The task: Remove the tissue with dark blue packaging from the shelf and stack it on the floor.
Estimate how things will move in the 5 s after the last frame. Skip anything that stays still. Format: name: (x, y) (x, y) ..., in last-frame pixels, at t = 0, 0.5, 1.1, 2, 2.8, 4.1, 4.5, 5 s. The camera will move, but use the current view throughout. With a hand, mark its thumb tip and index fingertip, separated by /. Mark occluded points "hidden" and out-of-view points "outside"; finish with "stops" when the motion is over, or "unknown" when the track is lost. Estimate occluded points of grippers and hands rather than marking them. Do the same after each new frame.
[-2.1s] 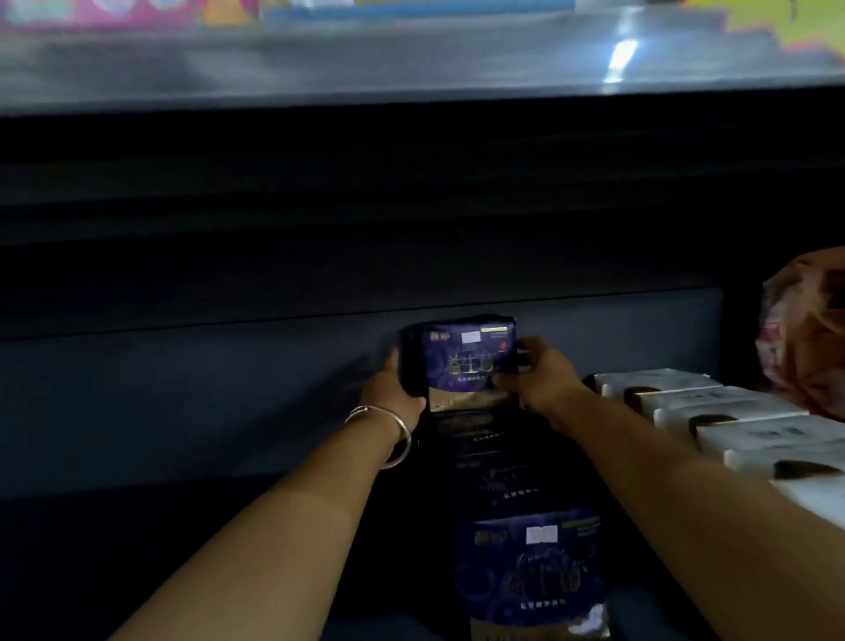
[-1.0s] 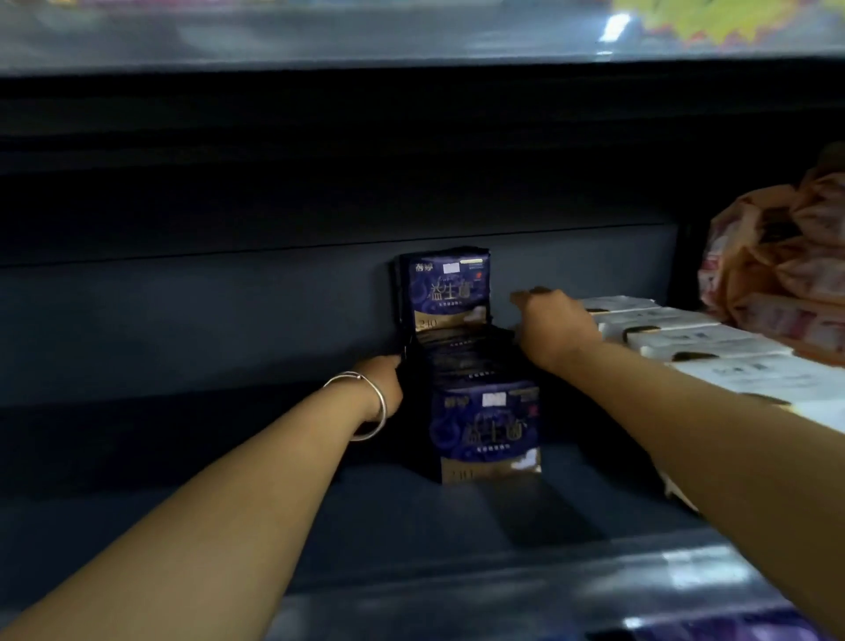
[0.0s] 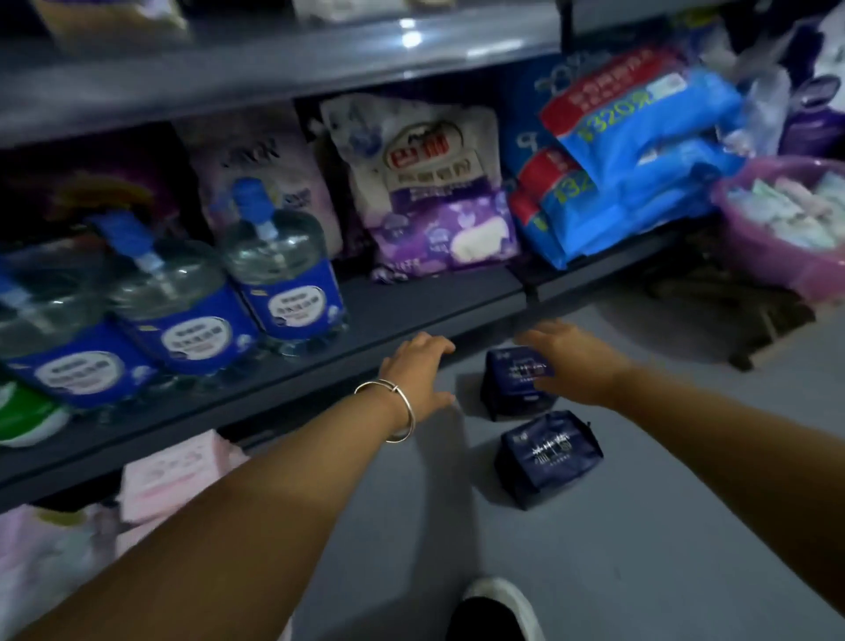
dark blue tissue pack: (516, 381) (536, 371) (531, 372) (138, 236) outside outside outside outside
dark blue tissue pack: (548, 457) (548, 457) (541, 442) (285, 372) outside outside outside outside
left hand: (455, 396)/(452, 344) (519, 409)/(513, 340) (511, 403)/(499, 348) (161, 281)/(122, 177) outside outside outside outside
right hand: (533, 376)/(511, 332) (578, 487)/(526, 405) (563, 470)/(530, 403) (354, 375)/(286, 248) outside outside outside outside

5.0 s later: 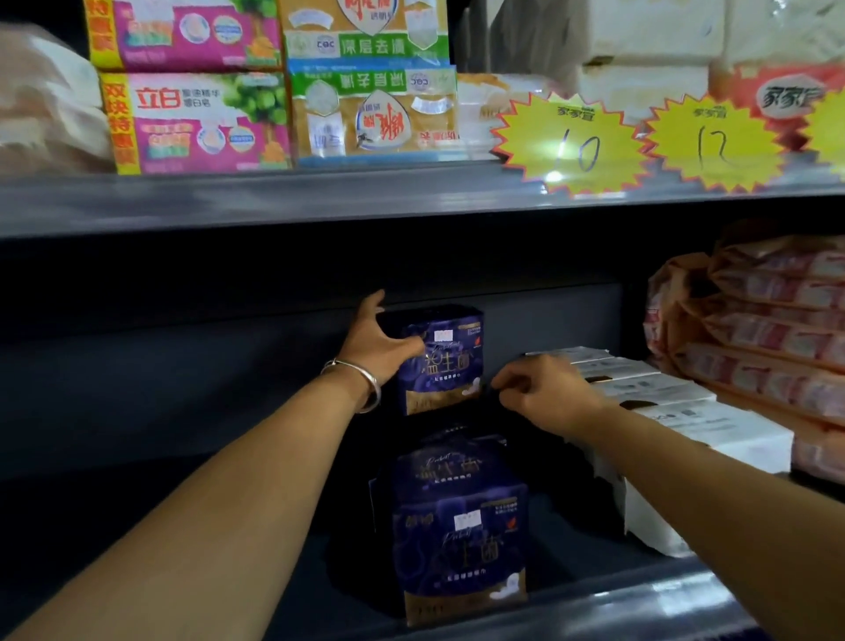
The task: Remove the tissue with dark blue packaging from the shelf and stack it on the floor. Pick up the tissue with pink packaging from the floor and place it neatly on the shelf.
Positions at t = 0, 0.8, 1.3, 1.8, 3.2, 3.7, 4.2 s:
left hand: (420, 345)/(386, 289) (370, 421)/(355, 388) outside outside outside outside outside
right hand: (499, 389)/(490, 383) (547, 441)/(537, 412) outside outside outside outside outside

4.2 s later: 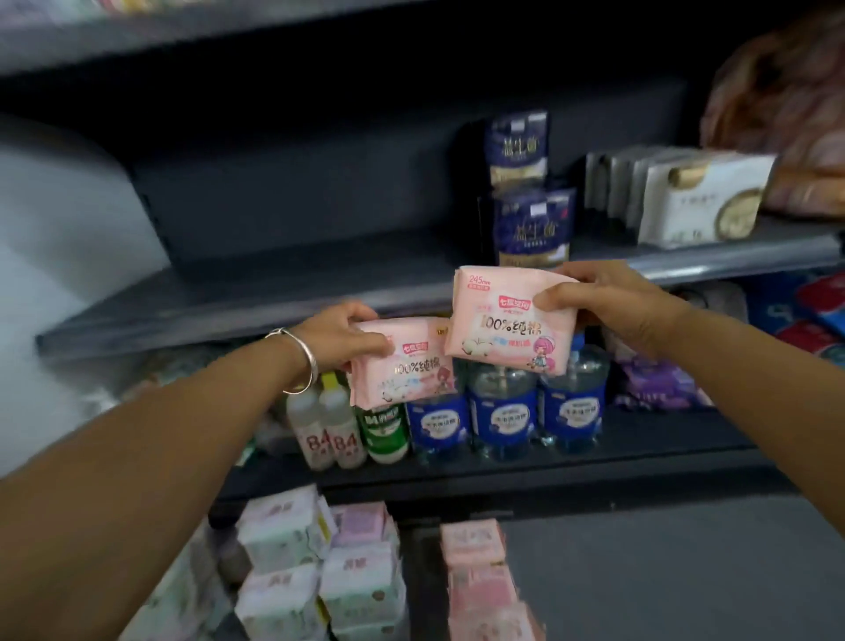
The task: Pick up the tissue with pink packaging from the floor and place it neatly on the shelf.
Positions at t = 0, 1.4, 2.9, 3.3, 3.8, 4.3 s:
pink tissue pack: (403, 361) (345, 193) (361, 171) (397, 171) stops
pink tissue pack: (512, 319) (403, 199) (400, 209) stops
left hand: (393, 344)/(385, 319) (343, 190)/(316, 169) (355, 166)/(332, 140) (392, 169)/(374, 145) (391, 181)/(374, 151) (384, 197)/(363, 165)
right hand: (534, 304)/(528, 298) (421, 204)/(432, 182) (431, 219)/(433, 194) (423, 224)/(434, 202) (416, 227)/(426, 218) (424, 224)/(429, 214)

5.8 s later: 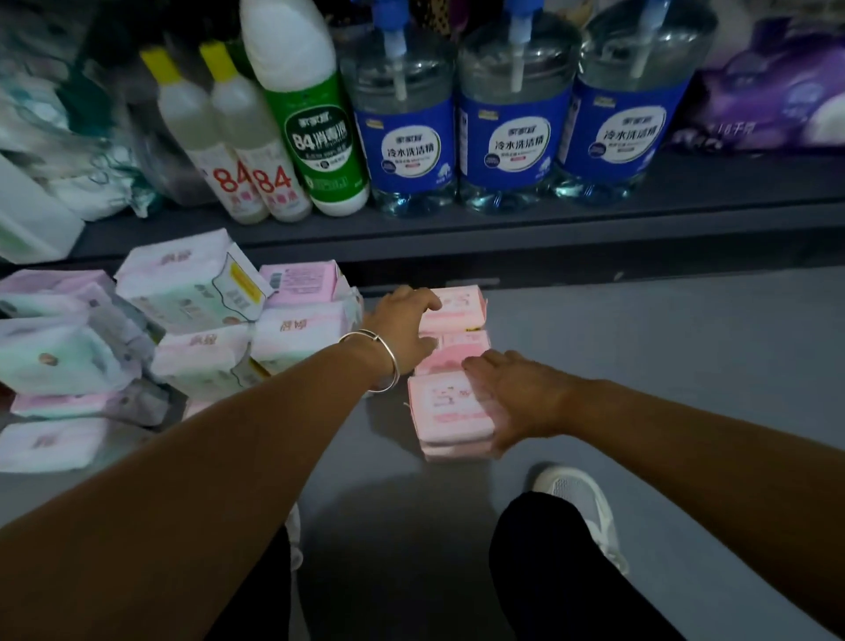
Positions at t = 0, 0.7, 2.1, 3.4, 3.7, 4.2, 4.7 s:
pink tissue pack: (453, 407) (511, 331) outside outside outside outside outside
pink tissue pack: (458, 449) (458, 449) (219, 15) outside outside outside outside
left hand: (432, 341)/(437, 302) (443, 392)/(449, 342) (236, 65)/(272, 9) outside outside outside outside
right hand: (489, 446)/(461, 365) (522, 332)/(523, 307) outside outside outside outside outside

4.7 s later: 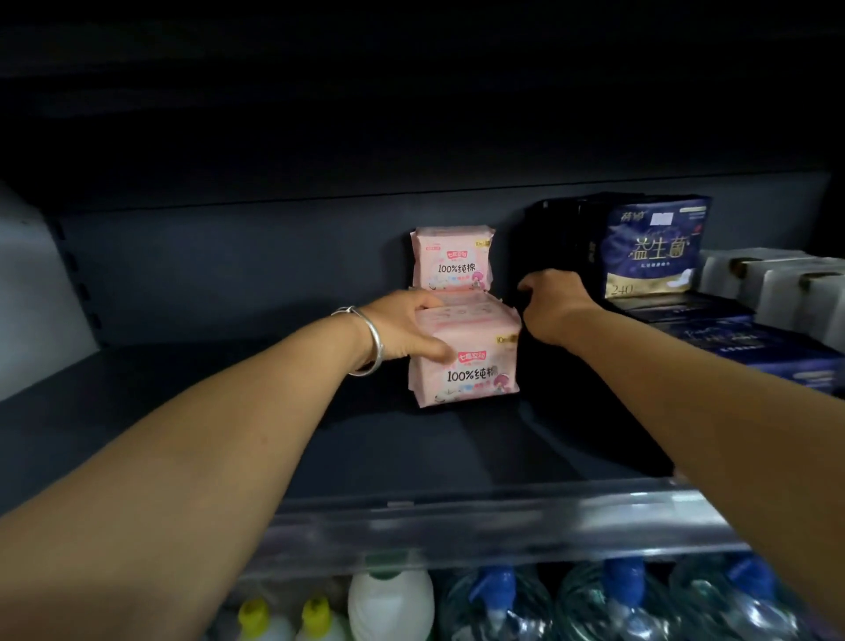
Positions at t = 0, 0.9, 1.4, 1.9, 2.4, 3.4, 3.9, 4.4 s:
pink tissue pack: outside outside outside outside outside outside outside (478, 385)
pink tissue pack: outside outside outside outside outside outside outside (466, 574)
left hand: (454, 362)/(449, 312) (517, 625)/(509, 530) outside outside outside outside unknown
right hand: (529, 300)/(525, 288) outside/(614, 578) outside outside outside outside outside (505, 410)/(498, 330)

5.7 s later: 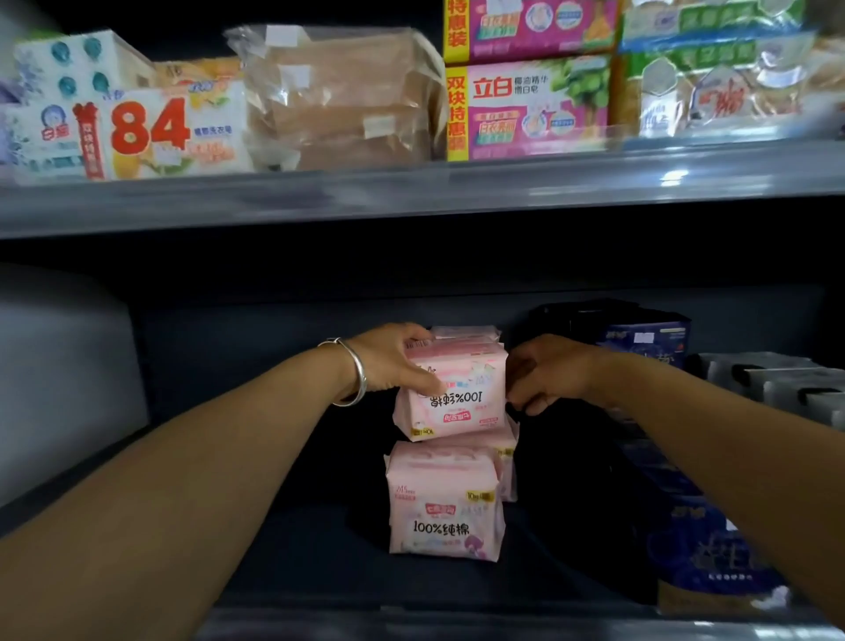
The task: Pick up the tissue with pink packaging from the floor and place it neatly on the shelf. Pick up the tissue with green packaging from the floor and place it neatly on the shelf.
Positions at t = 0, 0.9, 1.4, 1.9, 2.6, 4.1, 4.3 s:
pink tissue pack: (453, 390) (458, 332) (455, 342) (463, 374) (460, 378) hidden hidden
left hand: (446, 391)/(437, 340) (450, 346)/(441, 342) (450, 367)/(451, 363) (435, 403)/(427, 385) (403, 414)/(409, 400) outside outside
right hand: (510, 407)/(495, 379) (468, 350)/(465, 341) (468, 366)/(474, 330) (483, 376)/(471, 335) (500, 384)/(473, 330) outside outside

